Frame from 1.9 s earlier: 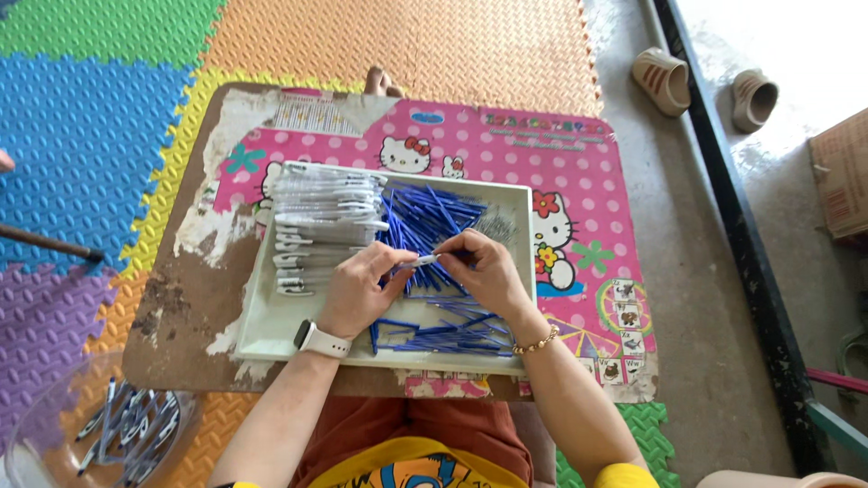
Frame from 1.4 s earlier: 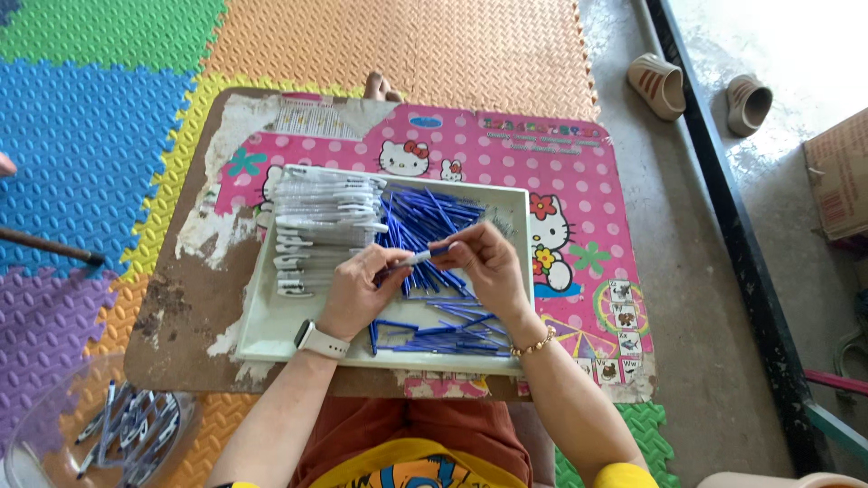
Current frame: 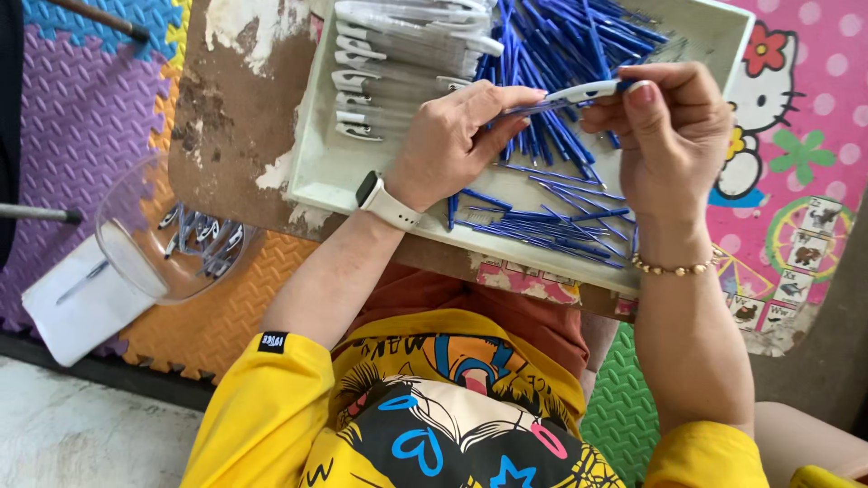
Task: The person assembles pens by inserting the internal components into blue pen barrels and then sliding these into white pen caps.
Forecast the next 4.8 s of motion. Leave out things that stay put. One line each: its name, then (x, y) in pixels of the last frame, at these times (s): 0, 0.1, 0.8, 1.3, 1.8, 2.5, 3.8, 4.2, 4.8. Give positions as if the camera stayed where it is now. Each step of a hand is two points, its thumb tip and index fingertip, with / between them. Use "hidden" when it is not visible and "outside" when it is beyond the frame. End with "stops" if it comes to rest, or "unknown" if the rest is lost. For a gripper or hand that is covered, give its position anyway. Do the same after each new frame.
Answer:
right hand: (638, 86)/(627, 80) (636, 86)/(629, 86) (624, 90)/(623, 94) (628, 88)/(629, 90) (635, 94)/(620, 93) (609, 88)/(614, 99) (597, 114)/(601, 116) (641, 81)/(634, 73) (587, 132)/(590, 123)

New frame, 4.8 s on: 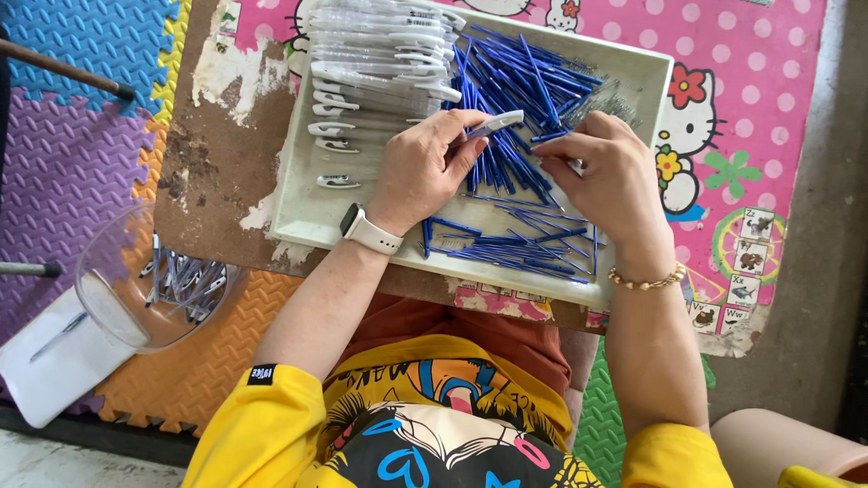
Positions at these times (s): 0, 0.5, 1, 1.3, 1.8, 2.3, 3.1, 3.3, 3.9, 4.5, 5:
clear pen barrel with white clip: (486, 127) (487, 127) (492, 143) (491, 144) (471, 114) (475, 120) (488, 140) stops
thin blue ink refill: hidden hidden hidden hidden hidden hidden (595, 114) (603, 110) (600, 109) (515, 131) (514, 131)
left hand: (486, 139)/(490, 120) (484, 136)/(490, 119) (493, 153)/(499, 137) (491, 153)/(499, 136) (476, 136)/(481, 113) (480, 137)/(483, 114) (489, 150)/(498, 136) stops
right hand: (542, 159)/(543, 151) (542, 170)/(549, 157) (550, 131)/(555, 121) (542, 136)/(551, 130) (521, 156)/(527, 144) (528, 167)/(513, 133) (619, 100)/(656, 85) (631, 98)/(666, 88) (624, 97)/(662, 90) (559, 126)/(559, 117) (568, 128)/(566, 118)

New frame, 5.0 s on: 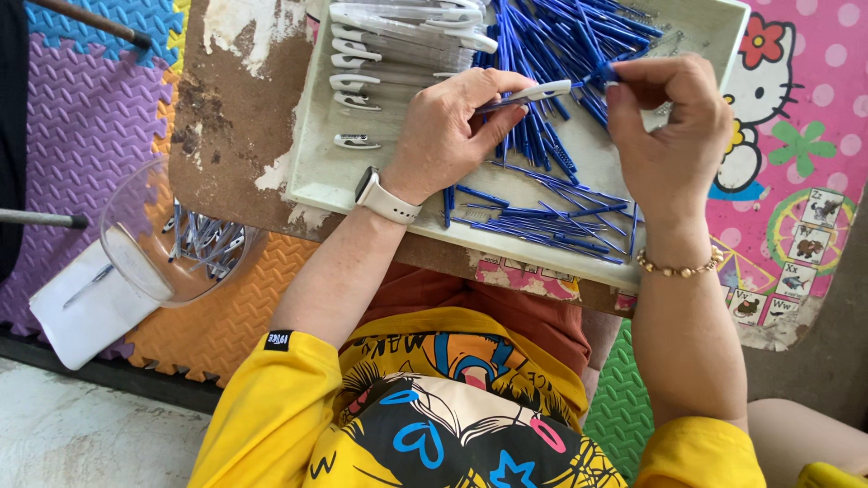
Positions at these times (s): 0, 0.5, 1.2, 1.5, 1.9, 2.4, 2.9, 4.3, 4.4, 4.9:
clear pen barrel with white clip: (525, 96) (527, 100) (529, 101) (526, 99) (534, 102) (532, 101) (546, 95) hidden hidden hidden
short blue pen tube: (604, 73) (581, 87) (609, 84) (604, 82) (591, 90) hidden hidden hidden hidden hidden
left hand: (526, 108)/(534, 90) (527, 113)/(537, 93) (526, 114)/(536, 92) (526, 113)/(535, 90) (526, 113)/(535, 92) (535, 116)/(542, 95) (534, 114)/(539, 106) (259, 128)/(276, 114) (401, 118)/(401, 107) (499, 73)/(489, 59)
right hand: (618, 87)/(618, 75) (587, 89)/(583, 81) (609, 83)/(624, 68) (618, 77)/(624, 71) (607, 85)/(610, 74) (572, 99)/(576, 83) (586, 98)/(588, 83) (586, 92)/(589, 95) (589, 92)/(592, 94) (666, 57)/(668, 60)

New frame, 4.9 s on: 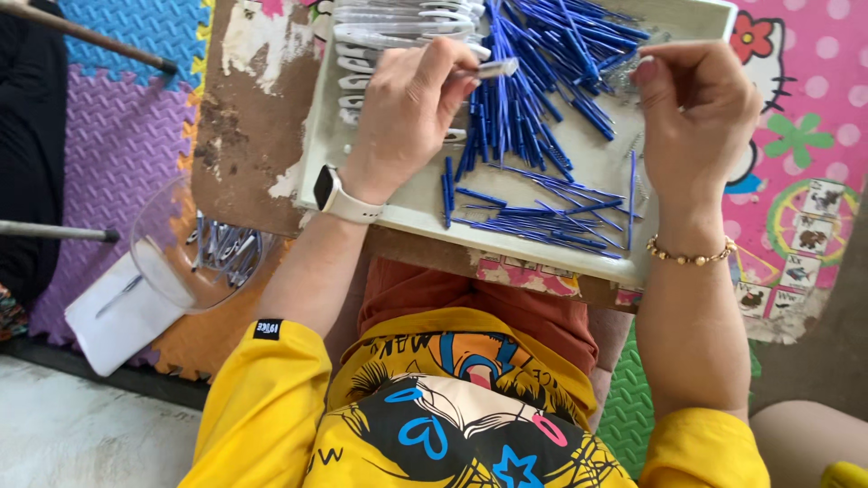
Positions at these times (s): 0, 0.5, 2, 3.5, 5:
clear pen barrel with white clip: (480, 72) (505, 85) (498, 88) (497, 104) (500, 122)
left hand: (482, 80)/(473, 69) (501, 93)/(497, 84) (500, 98)/(509, 71) (507, 110)/(506, 95) (509, 129)/(505, 113)
right hand: (641, 58)/(643, 60) (621, 86)/(644, 62) (645, 61)/(651, 50) (565, 107)/(577, 75) (542, 127)/(543, 111)

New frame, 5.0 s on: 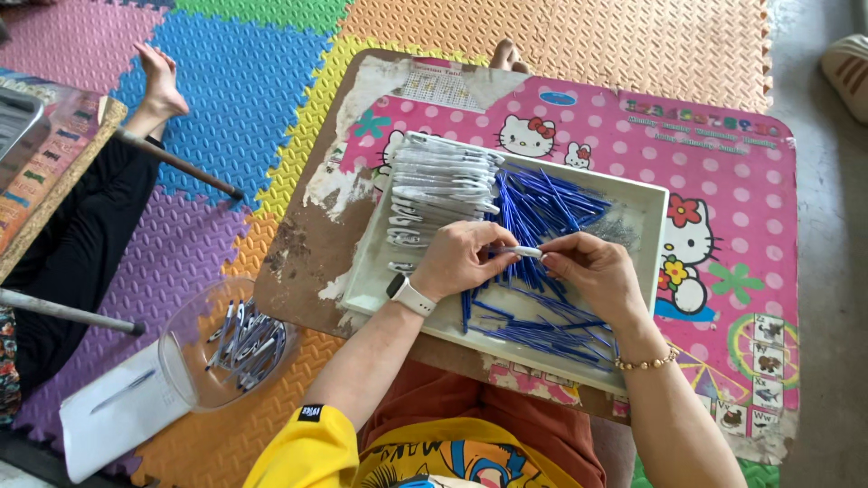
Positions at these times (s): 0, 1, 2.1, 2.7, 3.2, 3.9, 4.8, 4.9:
clear pen barrel with white clip: (514, 251) (514, 248) (515, 250) (512, 235) (495, 212) (507, 224) (512, 238) (513, 239)
thin blue ink refill: hidden hidden hidden hidden hidden (550, 258) (602, 228) (599, 229)
left hand: (521, 257)/(518, 245) (522, 255)/(521, 244) (524, 255)/(521, 244) (510, 243)/(507, 236) (499, 224)/(496, 209) (509, 232)/(511, 221) (518, 248)/(518, 238) (517, 248)/(517, 238)
right hand: (545, 258)/(545, 247) (546, 257)/(548, 254) (544, 258)/(545, 252) (550, 244)/(547, 241) (532, 263)/(537, 242) (557, 261)/(550, 246) (607, 224)/(633, 218) (606, 226)/(629, 220)

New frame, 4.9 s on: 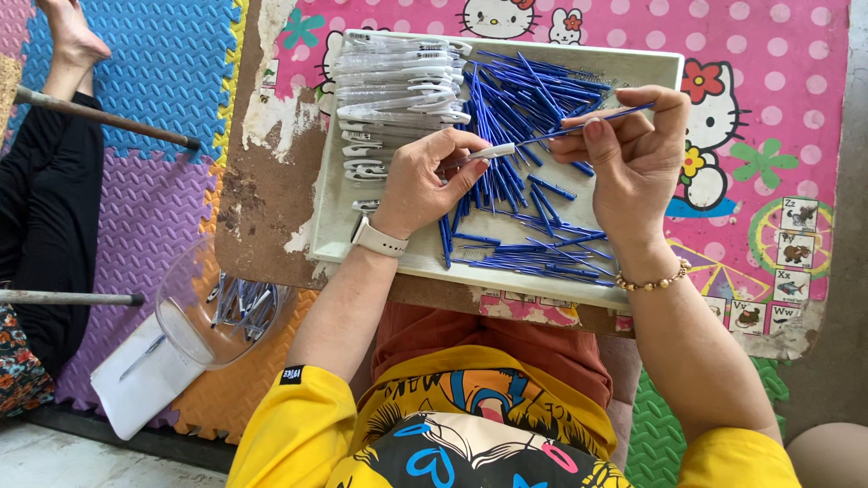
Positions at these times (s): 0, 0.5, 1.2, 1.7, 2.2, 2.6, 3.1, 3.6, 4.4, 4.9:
clear pen barrel with white clip: (483, 155) (488, 152) (480, 145) (481, 149) (487, 157) (488, 159) (488, 154) (490, 155) (506, 150) (154, 239)
thin blue ink refill: (586, 125) (550, 135) hidden hidden hidden hidden hidden hidden hidden hidden
short blue pen tube: hidden hidden hidden (549, 154) (558, 135) (552, 138) (547, 135) (544, 136) hidden hidden
left hand: (489, 166)/(488, 153) (479, 164)/(494, 146) (480, 155)/(488, 133) (480, 158)/(489, 136) (485, 166)/(494, 146) (486, 164)/(497, 147) (486, 160)/(495, 142) (488, 163)/(499, 143) (499, 160)/(509, 142) (157, 246)/(167, 228)
right hand: (594, 120)/(624, 107) (557, 135)/(569, 105) (512, 188)/(502, 152) (545, 155)/(548, 136) (565, 140)/(586, 116) (555, 144)/(577, 121) (554, 138)/(536, 129) (570, 133)/(566, 124) (549, 138)/(547, 131) (577, 125)/(570, 123)

